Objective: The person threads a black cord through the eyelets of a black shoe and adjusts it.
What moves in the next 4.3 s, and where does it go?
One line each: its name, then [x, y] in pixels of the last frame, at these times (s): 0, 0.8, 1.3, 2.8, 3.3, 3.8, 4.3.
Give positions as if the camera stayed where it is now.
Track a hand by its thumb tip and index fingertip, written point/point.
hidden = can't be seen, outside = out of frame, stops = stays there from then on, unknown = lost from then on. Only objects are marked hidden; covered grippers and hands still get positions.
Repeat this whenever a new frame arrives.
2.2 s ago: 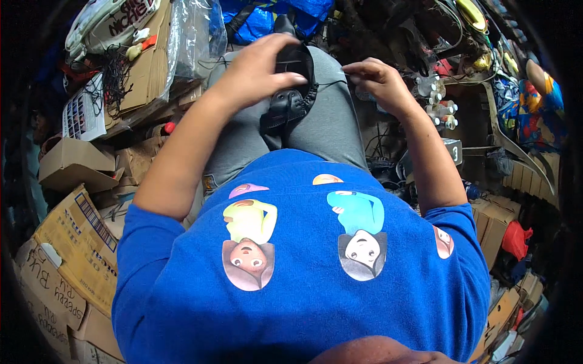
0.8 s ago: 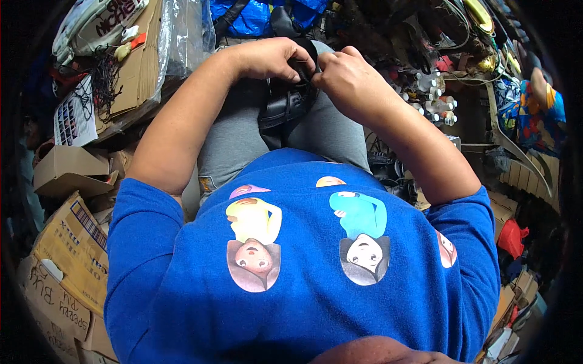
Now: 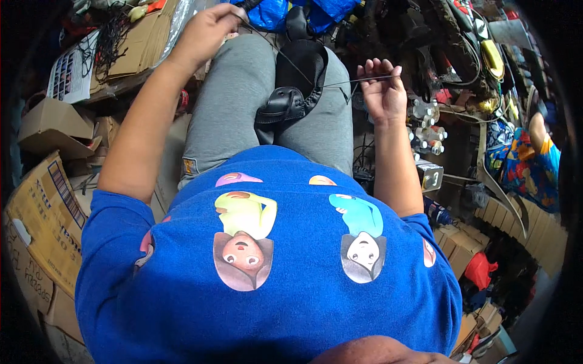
black leather shoe: [295, 86] [295, 86] [296, 79] [305, 81] [308, 70] [315, 46] [324, 48]
black cord: [323, 86] [325, 89] [226, 61] stops
dark-handled awl: hidden hidden hidden hidden [457, 19] [451, 59] [357, 48]
left hand: [245, 27]/[251, 27] [199, 76]/[198, 60] [276, 113]/[283, 94] [290, 123]/[300, 95] [291, 110]/[295, 89] [310, 77]/[314, 59] [323, 81]/[319, 64]
right hand: [400, 68]/[384, 66] [406, 110]/[408, 106] outside/[429, 344] [509, 172]/[514, 152] [451, 19]/[463, 19] [462, 63]/[444, 48] [343, 63]/[344, 58]

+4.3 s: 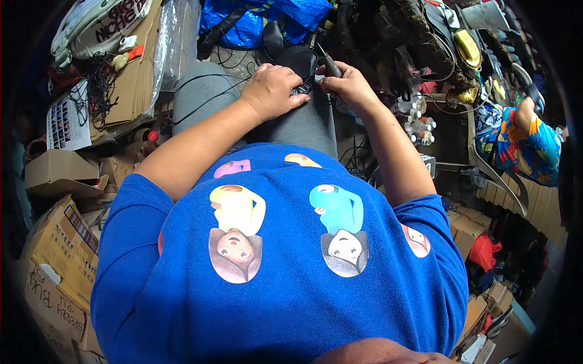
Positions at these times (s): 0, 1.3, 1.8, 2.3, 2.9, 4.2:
dark-handled awl: [330, 64] [368, 106] [332, 96] [332, 96] [325, 97] [326, 99]
right hand: [318, 81]/[319, 75] [365, 117]/[373, 110] [328, 105]/[323, 89] [329, 104]/[323, 91] [321, 106]/[316, 90] [327, 103]/[319, 98]

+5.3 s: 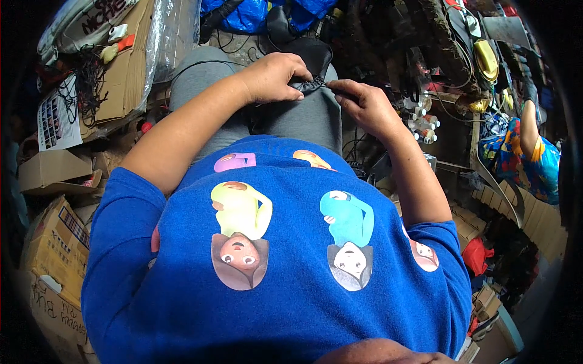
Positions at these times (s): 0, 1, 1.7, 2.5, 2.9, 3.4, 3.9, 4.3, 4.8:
black leather shoe: [312, 67] [310, 67] [303, 66] [296, 61] [308, 74] [296, 86] [285, 110] [272, 115] [272, 115]
black cord: [204, 63] [204, 63] [204, 63] [204, 63] [204, 63] [204, 63] [204, 63] [206, 85] [267, 97]
dark-handled awl: [341, 92] [326, 86] [336, 89] [385, 85] [456, 27] hidden hidden hidden hidden
left hand: [298, 97]/[307, 79] [296, 98]/[305, 83] [298, 101]/[307, 80] [289, 98]/[298, 80] [282, 108]/[298, 83] [283, 111]/[276, 90] [273, 88]/[262, 74] [164, 74]/[175, 60] [234, 92]/[243, 80]
right hand: [340, 99]/[333, 86] [335, 92]/[323, 84] [332, 93]/[328, 84] [392, 94]/[388, 76] [453, 30]/[458, 24] [367, 169]/[347, 141] outside outside [373, 341]/[349, 320]

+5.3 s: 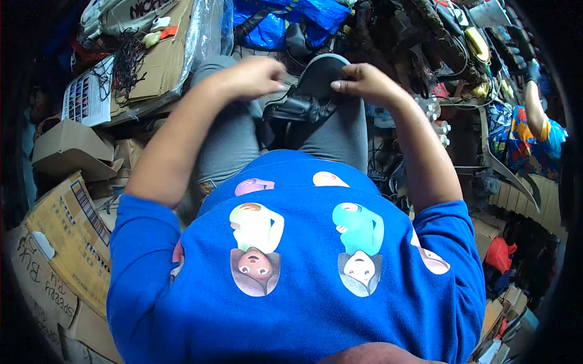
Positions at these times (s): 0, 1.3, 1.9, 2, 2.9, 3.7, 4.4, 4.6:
black cord: [297, 89] [272, 147] [254, 90] [269, 82] [275, 85] [251, 84] [337, 93] [335, 90]
left hand: [282, 86]/[277, 81] outside [57, 253]/[67, 271] [219, 193]/[216, 199] [146, 223]/[196, 90] [307, 134]/[315, 103] [322, 79]/[326, 59] [325, 80]/[326, 63]
right hand: [332, 85]/[344, 85] [325, 87]/[330, 86] [342, 83]/[342, 71] [345, 99]/[346, 89] [468, 144]/[464, 139] [442, 86]/[437, 70] [345, 92]/[343, 85] [343, 93]/[341, 86]

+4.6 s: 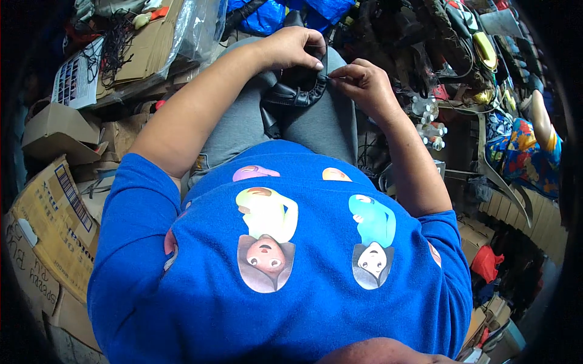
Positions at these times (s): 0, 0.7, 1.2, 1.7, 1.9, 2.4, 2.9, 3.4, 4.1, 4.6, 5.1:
black cord: [328, 78] [323, 75] [323, 75] [318, 72] [292, 75] [256, 55] [319, 84] [233, 58] [241, 68] [248, 65] [269, 55]
left hand: [318, 67]/[322, 50] [318, 69]/[327, 62] [315, 71]/[327, 62] [316, 71]/[326, 60] [266, 68]/[274, 49] [163, 25]/[160, 21] [276, 77]/[290, 72] [283, 108]/[294, 88] [284, 113]/[286, 103] [291, 110]/[295, 94] [184, 19]/[184, 17]
right hand: [337, 82]/[335, 75] [334, 80]/[330, 71] [341, 81]/[335, 74] [329, 81]/[326, 70] [319, 67]/[325, 49] [322, 70]/[334, 78] [340, 92]/[338, 82] [327, 73]/[336, 68] [319, 70]/[329, 74] [322, 65]/[331, 67] [342, 86]/[334, 79]

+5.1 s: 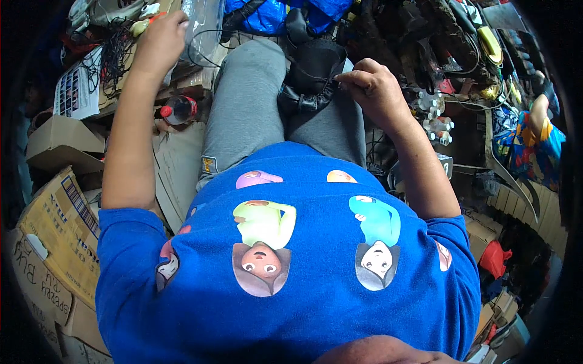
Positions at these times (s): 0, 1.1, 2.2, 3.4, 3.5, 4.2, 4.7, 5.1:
black cord: [273, 56] [327, 81] [327, 82] [323, 81] [324, 81] [317, 80] [346, 91] [345, 88]
left hand: [184, 23]/[184, 20] [303, 78]/[311, 71] [318, 80]/[316, 74] [301, 78]/[306, 75] [294, 78]/[303, 75] [239, 72]/[240, 68] [123, 29]/[120, 7] [326, 82]/[330, 63]
right hand: [349, 86]/[341, 79] [353, 89]/[336, 81] [334, 85]/[335, 80] [346, 86]/[344, 85] [348, 86]/[347, 86] [367, 101]/[362, 92] [442, 157]/[437, 147] [354, 83]/[351, 75]

